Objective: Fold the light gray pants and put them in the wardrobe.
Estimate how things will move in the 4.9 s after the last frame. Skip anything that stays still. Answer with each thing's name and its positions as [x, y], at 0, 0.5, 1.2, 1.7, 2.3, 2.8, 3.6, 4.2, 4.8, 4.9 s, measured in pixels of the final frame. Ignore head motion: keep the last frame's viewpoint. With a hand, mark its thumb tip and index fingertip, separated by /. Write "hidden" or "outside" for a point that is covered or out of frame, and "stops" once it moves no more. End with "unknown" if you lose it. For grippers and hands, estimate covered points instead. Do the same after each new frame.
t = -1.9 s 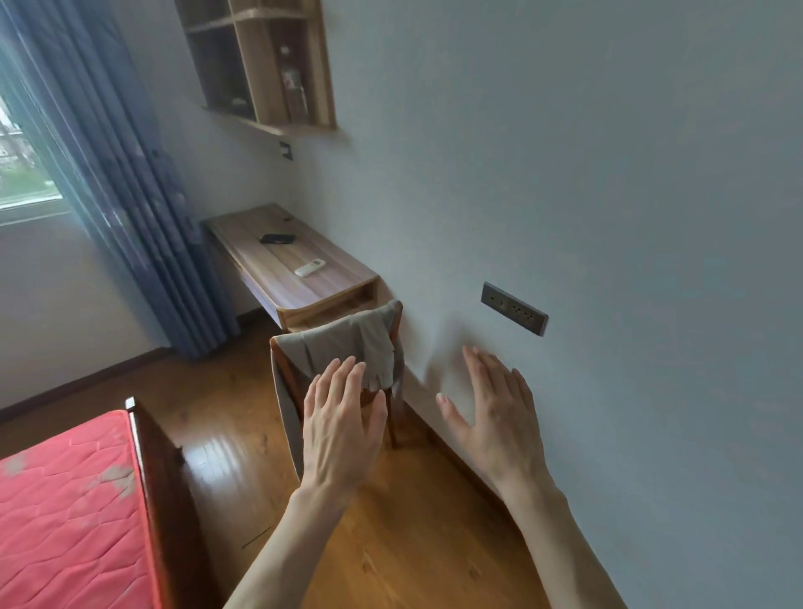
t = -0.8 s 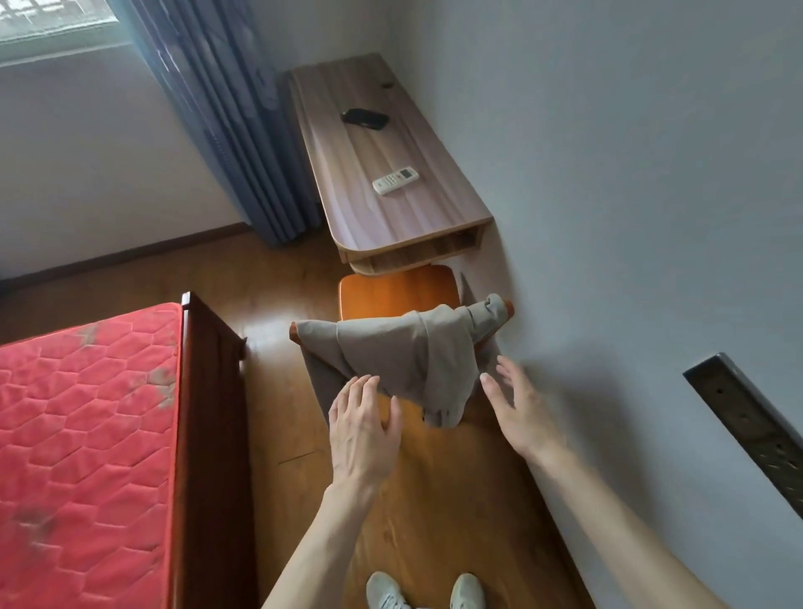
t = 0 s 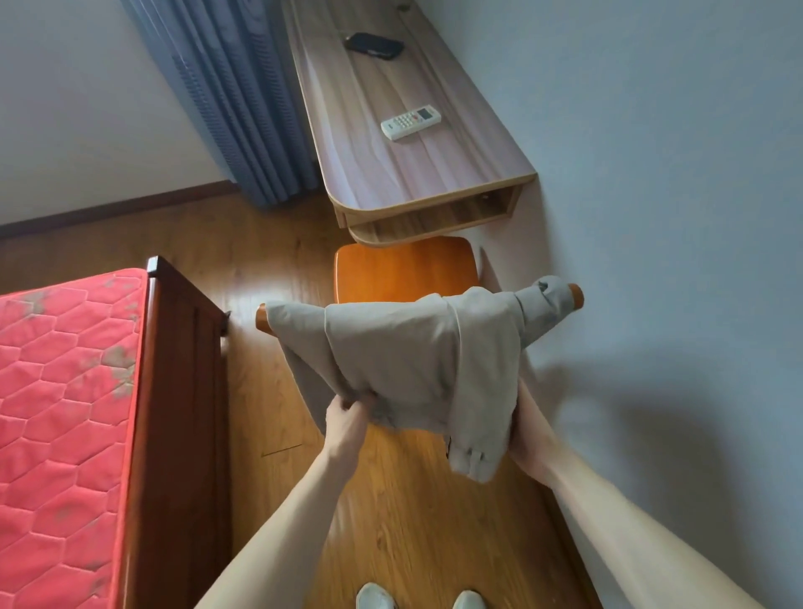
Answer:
light gray pants: [414, 362] [424, 409] [300, 321] outside hidden hidden hidden hidden hidden hidden
left hand: [372, 399]/[372, 385] [305, 461]/[315, 464] outside unknown
right hand: [510, 370]/[482, 373] [539, 438]/[532, 431] outside unknown

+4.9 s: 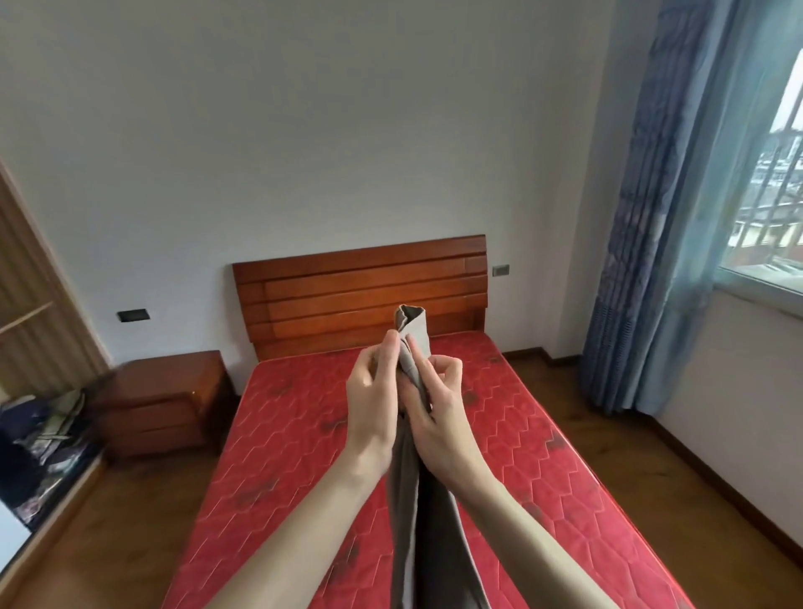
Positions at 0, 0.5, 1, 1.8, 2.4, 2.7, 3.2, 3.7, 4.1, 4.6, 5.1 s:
light gray pants: [427, 502] [427, 434] [435, 420] [438, 463] [457, 490] [420, 456] [352, 302] [380, 385] [409, 511] [427, 579] [435, 602]
left hand: [405, 341]/[408, 348] [389, 328]/[400, 325] [379, 332]/[379, 312] [382, 343]/[403, 313] [368, 424]/[398, 429] [362, 391]/[372, 381] [307, 181]/[313, 177] [339, 398]/[353, 375] outside/[396, 597] outside outside
right hand: [402, 379]/[405, 337] [454, 336]/[458, 320] [435, 306]/[437, 297] [471, 348]/[465, 333] [499, 385]/[498, 398] [441, 372]/[436, 371] [389, 171]/[381, 173] [409, 372]/[405, 370] outside/[449, 601] outside outside

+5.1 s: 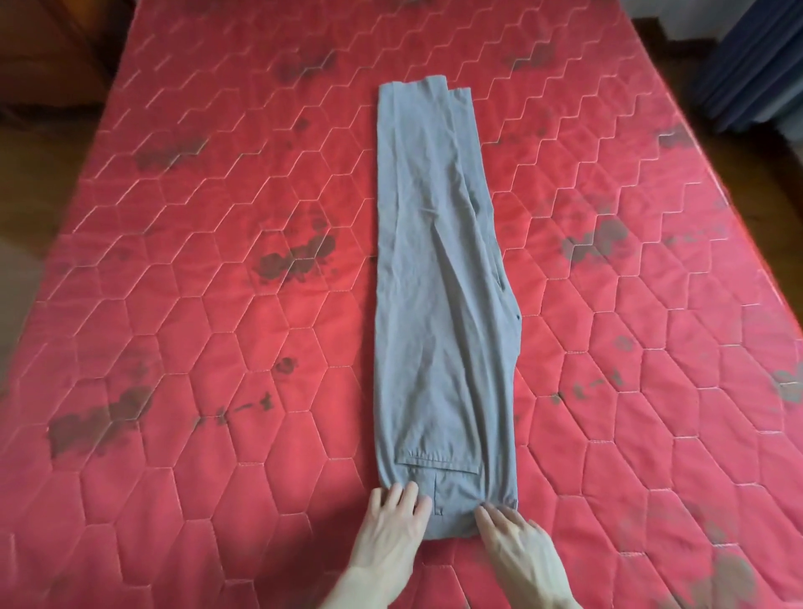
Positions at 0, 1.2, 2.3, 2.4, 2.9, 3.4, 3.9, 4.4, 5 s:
light gray pants: [442, 320] [437, 295] [437, 295] [437, 295] [431, 195] [432, 193] [440, 191] [444, 199] [442, 193]
left hand: [387, 589]/[408, 528] [434, 293]/[425, 262] [424, 195]/[419, 169] [422, 196]/[418, 169] [403, 163]/[393, 141] [378, 157]/[371, 135] stops
right hand: outside [441, 276]/[460, 246] [439, 145]/[458, 145] [437, 119]/[453, 127] [457, 124]/[456, 126] [458, 118]/[457, 122] [466, 105]/[468, 124] [471, 141]/[480, 154] [467, 115]/[477, 122]

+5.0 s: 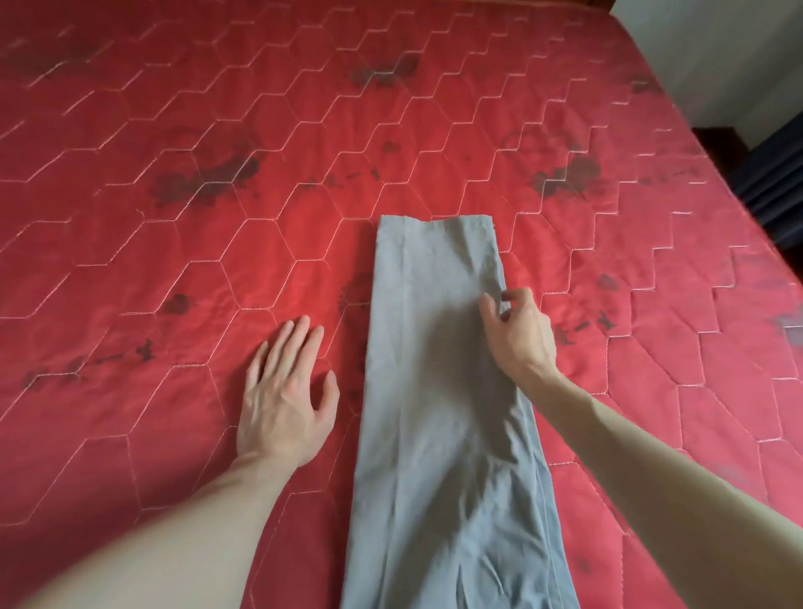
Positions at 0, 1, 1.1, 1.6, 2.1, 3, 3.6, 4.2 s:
light gray pants: [445, 446] [460, 482] [458, 488] [449, 498] [481, 560] outside outside outside
left hand: [324, 373]/[314, 327] [325, 372]/[315, 328] [325, 371]/[315, 328] [326, 373]/[316, 331] [451, 505]/[432, 439] outside outside outside
right hand: [486, 297]/[501, 300] [508, 371]/[527, 378] [526, 383]/[529, 401] [541, 447]/[528, 462] [538, 452]/[533, 489] outside outside outside

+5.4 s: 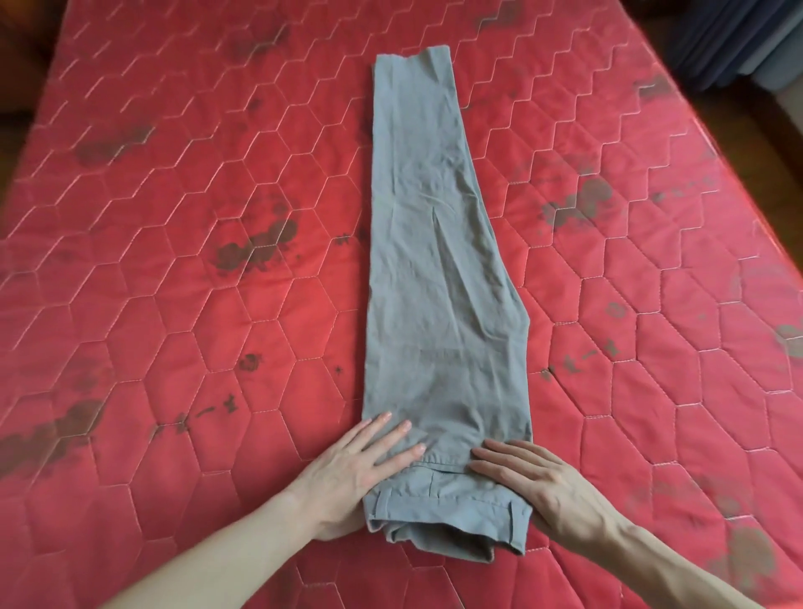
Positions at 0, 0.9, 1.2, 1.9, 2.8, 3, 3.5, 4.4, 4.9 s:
light gray pants: [442, 314] [449, 328] [452, 318] [454, 312] [451, 318] [451, 318] [455, 319] [466, 330] [454, 316]
left hand: [334, 484]/[412, 443] [399, 383]/[396, 413] [403, 363]/[390, 392] [389, 401]/[387, 397] [459, 439]/[450, 379] [447, 486]/[445, 407] [397, 481]/[431, 422] [410, 352]/[417, 361] [397, 341]/[392, 323]
right hand: [502, 486]/[473, 455] [523, 366]/[539, 391] [513, 354]/[520, 371] [458, 411]/[468, 363] [476, 403]/[488, 357] [476, 463]/[480, 396] [524, 464]/[491, 410] [531, 321]/[534, 334] [515, 294]/[506, 293]

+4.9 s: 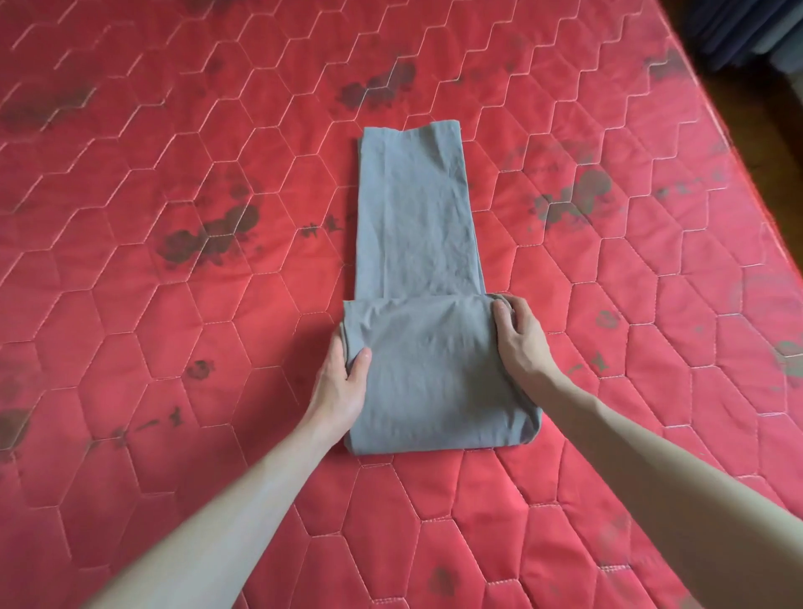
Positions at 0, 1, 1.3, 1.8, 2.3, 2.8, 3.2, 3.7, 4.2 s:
light gray pants: [429, 326] [423, 333] [423, 333] [423, 333] [423, 333] [426, 344] [441, 402] [426, 361] [428, 359]
left hand: [364, 352]/[361, 330] [364, 368]/[347, 362] [359, 358]/[354, 379] [367, 378]/[341, 348] [383, 476]/[388, 393] [374, 447]/[396, 384] [387, 452]/[414, 447] [386, 395]/[363, 366] [375, 370]/[357, 381]
right hand: [499, 303]/[489, 299] [463, 387]/[493, 344] [477, 356]/[517, 334] [470, 371]/[494, 329] [438, 461]/[461, 376] [487, 454]/[466, 401] [551, 463]/[562, 418] [482, 371]/[505, 373] [495, 356]/[513, 370]

